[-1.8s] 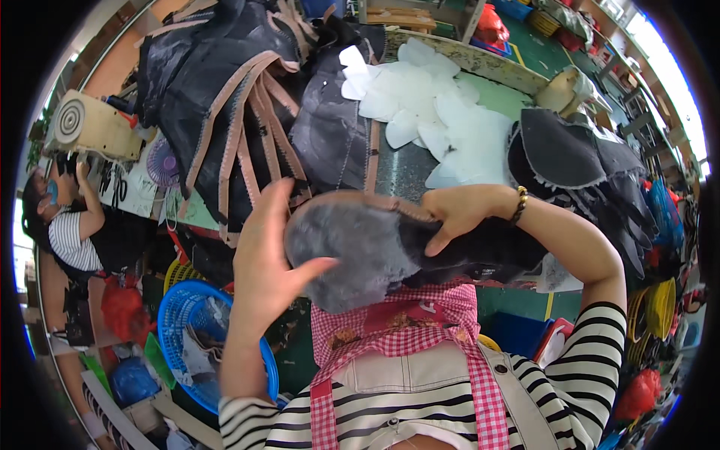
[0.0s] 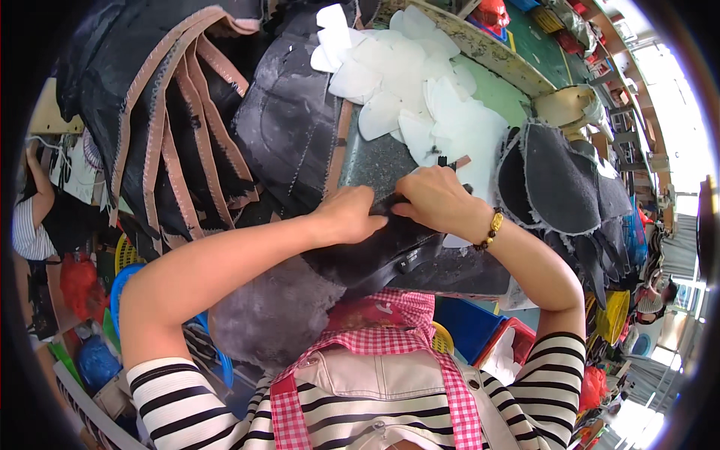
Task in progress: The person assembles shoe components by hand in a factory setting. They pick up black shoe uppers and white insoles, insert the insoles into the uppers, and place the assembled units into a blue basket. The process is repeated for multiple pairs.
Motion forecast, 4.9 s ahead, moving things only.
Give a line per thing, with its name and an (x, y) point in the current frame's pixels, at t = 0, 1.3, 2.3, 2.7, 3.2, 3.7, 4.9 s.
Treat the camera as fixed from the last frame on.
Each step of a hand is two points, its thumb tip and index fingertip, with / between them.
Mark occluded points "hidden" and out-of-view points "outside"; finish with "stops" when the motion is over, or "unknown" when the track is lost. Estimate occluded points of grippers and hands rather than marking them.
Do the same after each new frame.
black shoe upper with grey fur lining: (338, 270) (375, 271) (118, 352) (174, 345) (156, 393) stops
black shoe upper with tan trim: (124, 79) (124, 79) (124, 79) (124, 79) (129, 37) (101, 29) (347, 152)
left hand: (377, 221)/(359, 209) (313, 127)/(315, 103) (124, 395)/(118, 380) (203, 337)/(203, 336) (211, 42)/(204, 9) unknown
right hand: (403, 213)/(416, 198) (547, 147)/(541, 106) (451, 226)/(453, 204) (427, 228)/(425, 209) (427, 245)/(425, 229) (466, 159)/(473, 133) (509, 128)/(512, 126)

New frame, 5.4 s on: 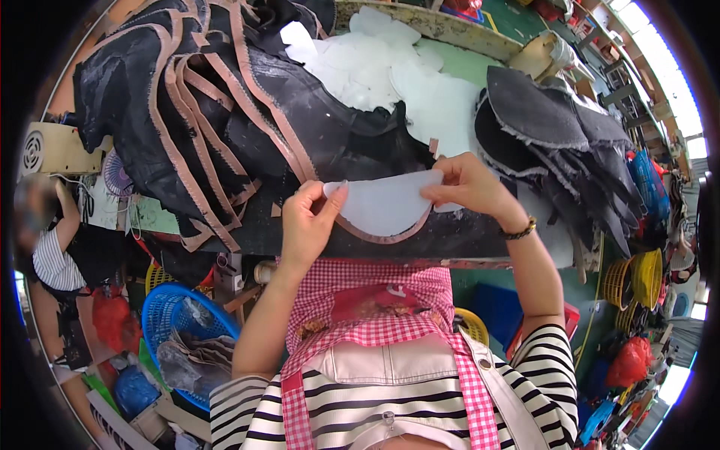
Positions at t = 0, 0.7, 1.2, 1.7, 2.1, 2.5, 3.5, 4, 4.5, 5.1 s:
black shoe upper with tan trim: (332, 135) (333, 149) (372, 197) (358, 200) (358, 200) (358, 200) (366, 198) (415, 175) (384, 193) (396, 199)
white half-moon insert: (382, 202) (378, 212) (484, 211) stops
white notched insert: hidden hidden hidden hidden hidden (360, 47) (410, 156) (360, 197) (341, 210) (347, 204)
left hand: (344, 189)/(336, 198) (291, 171)/(312, 142) (350, 247)/(365, 230) (325, 95)/(325, 93) (330, 72)/(332, 72) (339, 47)/(344, 46) (341, 242)/(355, 215) (326, 204)/(332, 190) (325, 208)/(321, 212) (312, 249)/(324, 220)
right hand: (423, 192)/(431, 195) (418, 164)/(423, 149) (502, 163)/(489, 144) (374, 82)/(376, 74) (373, 91)/(375, 90) (369, 111)/(376, 95) (446, 176)/(430, 152) (394, 217)/(381, 182) (359, 237)/(355, 214) (350, 232)/(353, 225)

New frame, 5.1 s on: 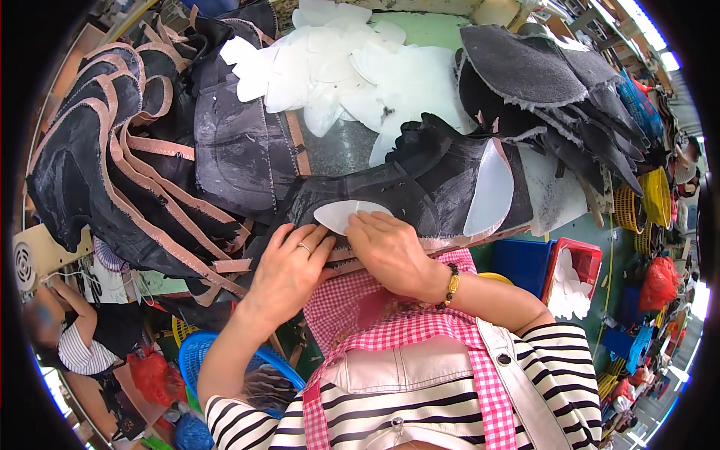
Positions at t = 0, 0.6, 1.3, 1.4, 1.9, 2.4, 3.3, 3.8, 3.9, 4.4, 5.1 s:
black shoe upper with tan trim: (399, 197) (400, 200) (435, 282) (410, 247) (468, 122) (561, 171) (511, 144) (534, 111) (518, 107) (579, 18) (422, 338)
black shoe upper with tan trim: (344, 269) (344, 269) (344, 269) (344, 269) (344, 269) (280, 85) (218, 98) stops
grey and purple fur lining: (529, 67) (529, 67) (529, 67) (529, 67) (529, 67) (529, 67) (569, 50) (372, 194) (323, 214) (393, 215) (439, 203)
left hand: (326, 270)/(330, 238) (320, 254)/(322, 241) (393, 311)/(395, 244) (378, 276)/(371, 194) (388, 220)/(376, 189) (215, 102)/(182, 124) (537, 28)/(544, 25) (313, 295)/(321, 274) (312, 291)/(319, 270) (381, 303)/(385, 263) (433, 332)/(420, 299)
right hand: (360, 243)/(361, 236) (355, 249)/(358, 239) (438, 256)/(397, 224) (417, 137)/(380, 103) (515, 184)/(498, 140) (594, 261)/(595, 186) (577, 165)/(559, 124) (592, 112)/(572, 90) (600, 92)/(569, 65) unknown

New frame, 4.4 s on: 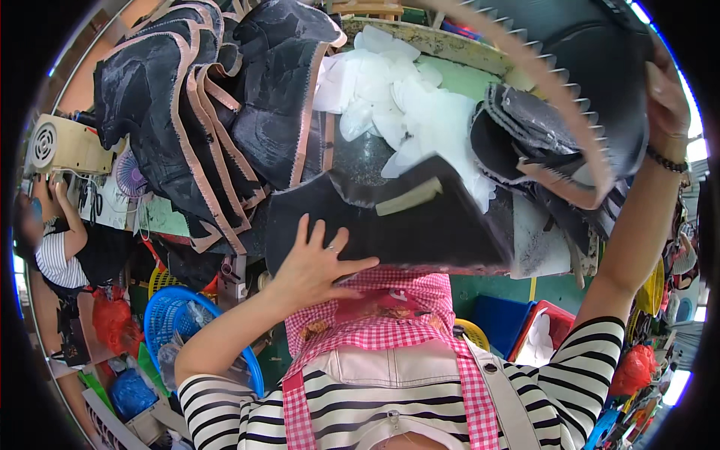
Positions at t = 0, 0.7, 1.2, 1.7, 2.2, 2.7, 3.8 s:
black shoe upper with tan trim: (574, 79) (386, 307) (381, 238) (381, 235) (371, 248) (402, 278) (381, 286)
grey and purple fur lining: (388, 225) (425, 195) (425, 195) (425, 195) (358, 164) (372, 212) (434, 144)
left hand: (357, 295)/(371, 261) (397, 297)/(392, 266) (379, 201)/(362, 202) (375, 202)/(358, 203) (375, 220)/(377, 197) (370, 274)/(362, 248) (380, 270)/(358, 257)
right hand: (636, 94)/(609, 54) (489, 287)/(466, 275) (456, 200)/(469, 215) (448, 200)/(464, 203) (438, 214)/(433, 191) (476, 265)/(461, 251) (418, 261)/(417, 249)

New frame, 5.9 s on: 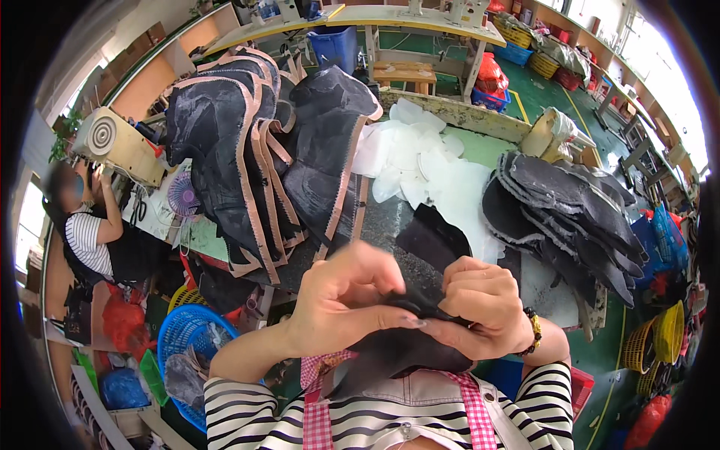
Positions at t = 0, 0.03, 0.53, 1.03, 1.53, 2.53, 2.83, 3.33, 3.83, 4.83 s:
black shoe upper with tan trim: (405, 343) (404, 346) (410, 311) (444, 281) (419, 287) (461, 260) (455, 260) (468, 260) (447, 271) (398, 316)
grey and purple fur lining: (433, 242) (431, 241) (392, 271) (343, 272) (430, 226) hidden hidden hidden (518, 241) (397, 279)
left hand: (410, 324)/(408, 274) (409, 327)/(406, 265) (372, 274)/(373, 262) (422, 218)/(428, 203) (427, 263)/(420, 264) (444, 270)/(450, 250) (452, 283)/(452, 196) (463, 287)/(467, 233) (449, 248)/(486, 184) (384, 296)/(383, 270)
right hand: (420, 330)/(442, 318) (420, 330)/(443, 320) (438, 308)/(483, 292) (433, 220)/(455, 228) (463, 282)/(444, 290) (465, 291)/(465, 263) (476, 263)/(469, 257) (466, 266)/(466, 254) (487, 295)/(484, 274) (465, 298)/(487, 259)

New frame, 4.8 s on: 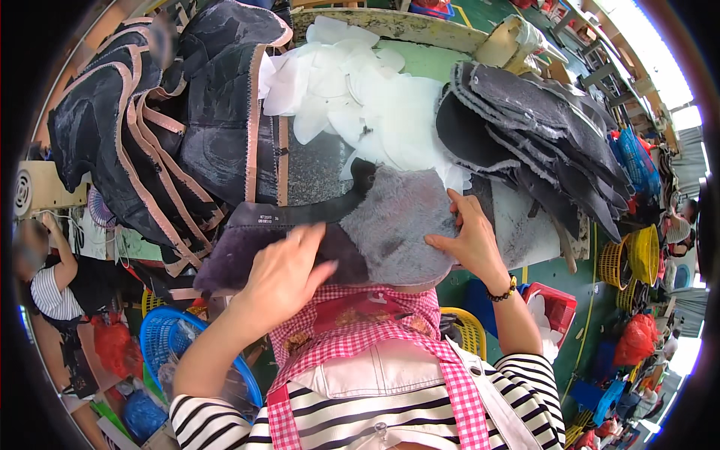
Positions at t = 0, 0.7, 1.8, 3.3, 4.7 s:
black shoe upper with tan trim: (354, 281) (399, 227) (378, 279) (369, 233) (337, 208)
grey and purple fur lining: (343, 236) (361, 272) (378, 292) (361, 168) (359, 179)
left hand: (331, 263)/(323, 231) (342, 257)/(331, 252) (334, 291)/(368, 267) (384, 214)/(401, 210) (360, 259)/(378, 236)
right hand: (431, 242)/(450, 191) (400, 280)/(406, 262) (412, 272)/(381, 254) (424, 267)/(430, 220) (416, 264)/(416, 222)

